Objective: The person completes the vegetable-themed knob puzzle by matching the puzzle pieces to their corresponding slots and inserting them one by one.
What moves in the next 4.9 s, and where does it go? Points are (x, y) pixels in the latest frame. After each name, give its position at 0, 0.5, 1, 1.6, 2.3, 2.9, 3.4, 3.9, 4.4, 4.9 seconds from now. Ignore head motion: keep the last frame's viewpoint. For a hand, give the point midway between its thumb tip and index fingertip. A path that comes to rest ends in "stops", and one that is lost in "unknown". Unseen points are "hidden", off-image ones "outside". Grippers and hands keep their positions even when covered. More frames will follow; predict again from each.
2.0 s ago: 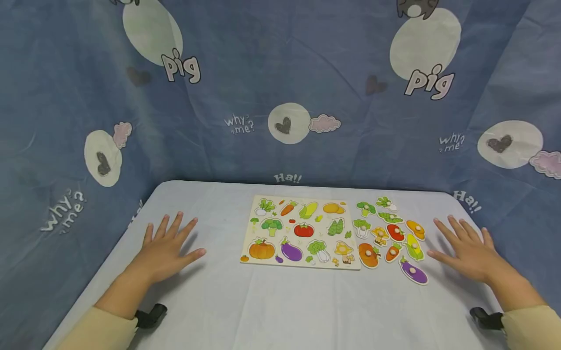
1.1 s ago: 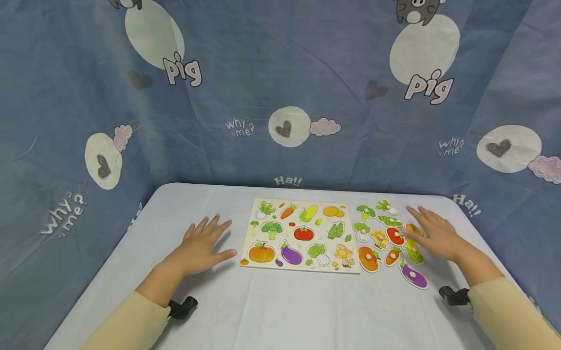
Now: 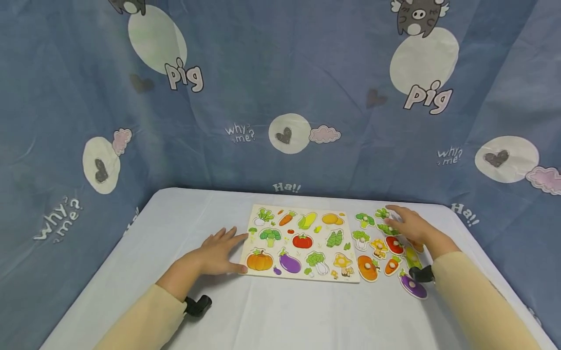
white radish puzzle piece: (384, 214) (384, 214) (385, 213) (386, 213) (384, 211) (369, 211) (344, 208) (317, 218) (292, 222) (274, 217)
right hand: (375, 212) (377, 213) (377, 214) (378, 216) (376, 214) (360, 213) (336, 211) (310, 219) (286, 222) (268, 217)

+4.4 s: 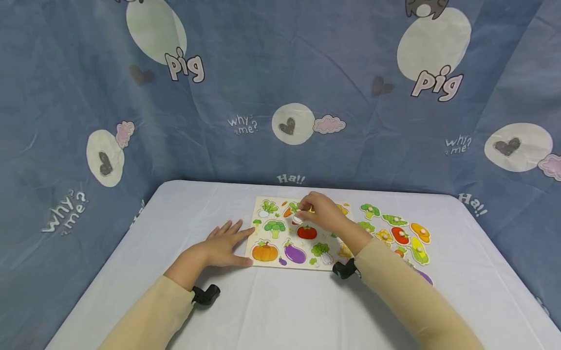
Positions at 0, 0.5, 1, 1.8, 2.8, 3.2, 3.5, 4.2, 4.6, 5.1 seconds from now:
white radish puzzle piece: (296, 214) (278, 209) (268, 209) stops
right hand: (290, 214) (272, 209) (262, 208) (260, 211) (258, 210) (263, 207) (275, 208) (318, 216) (346, 229) (371, 245)

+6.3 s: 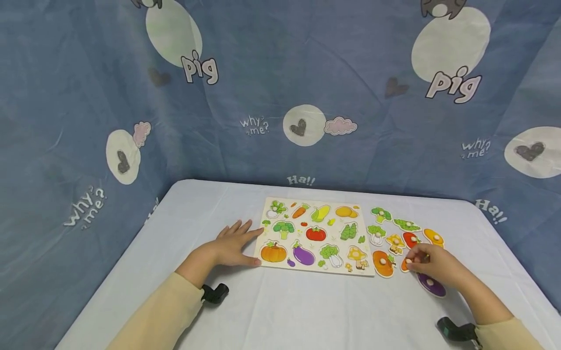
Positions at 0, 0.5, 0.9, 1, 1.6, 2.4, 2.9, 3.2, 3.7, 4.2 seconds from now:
carrot puzzle piece: (408, 262) (408, 262) (407, 257) (404, 253) (378, 236) (330, 216) (312, 212) (306, 211) (299, 212) (299, 211)
right hand: (396, 263) (397, 263) (395, 258) (393, 255) (369, 238) (321, 217) (304, 213) (298, 212) (291, 214) (290, 212)

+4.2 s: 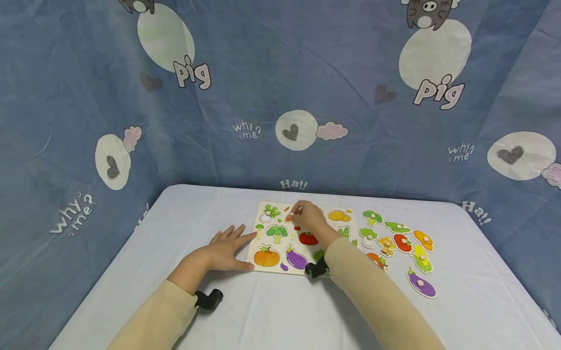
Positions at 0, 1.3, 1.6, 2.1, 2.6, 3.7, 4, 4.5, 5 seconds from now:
right hand: (283, 216) (293, 211) (304, 214) (331, 226) (367, 233) (407, 256) stops

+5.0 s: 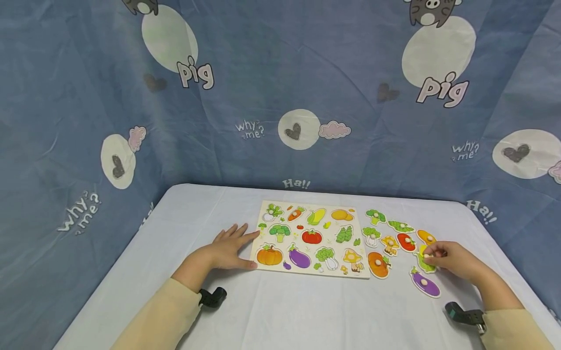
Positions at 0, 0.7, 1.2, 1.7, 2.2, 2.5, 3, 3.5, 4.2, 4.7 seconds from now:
corn puzzle piece: (426, 257) (419, 253) (401, 244) (381, 238) (357, 229) (340, 216) (320, 214) (315, 217) stops
right hand: (413, 258) (408, 252) (390, 246) (370, 237) (348, 227) (331, 215) (313, 212) (307, 215) stops

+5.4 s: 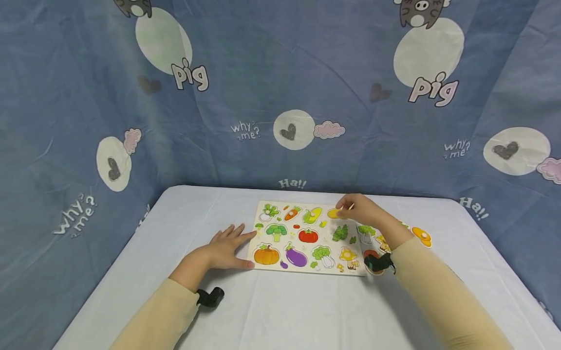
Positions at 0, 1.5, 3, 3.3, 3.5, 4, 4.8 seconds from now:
potato puzzle piece: (422, 236) (422, 236) (421, 236) (421, 236) (421, 236) (419, 230) (385, 212)
right hand: (328, 212) (407, 233) (412, 237) (412, 237) (413, 237) (410, 231) (374, 214)

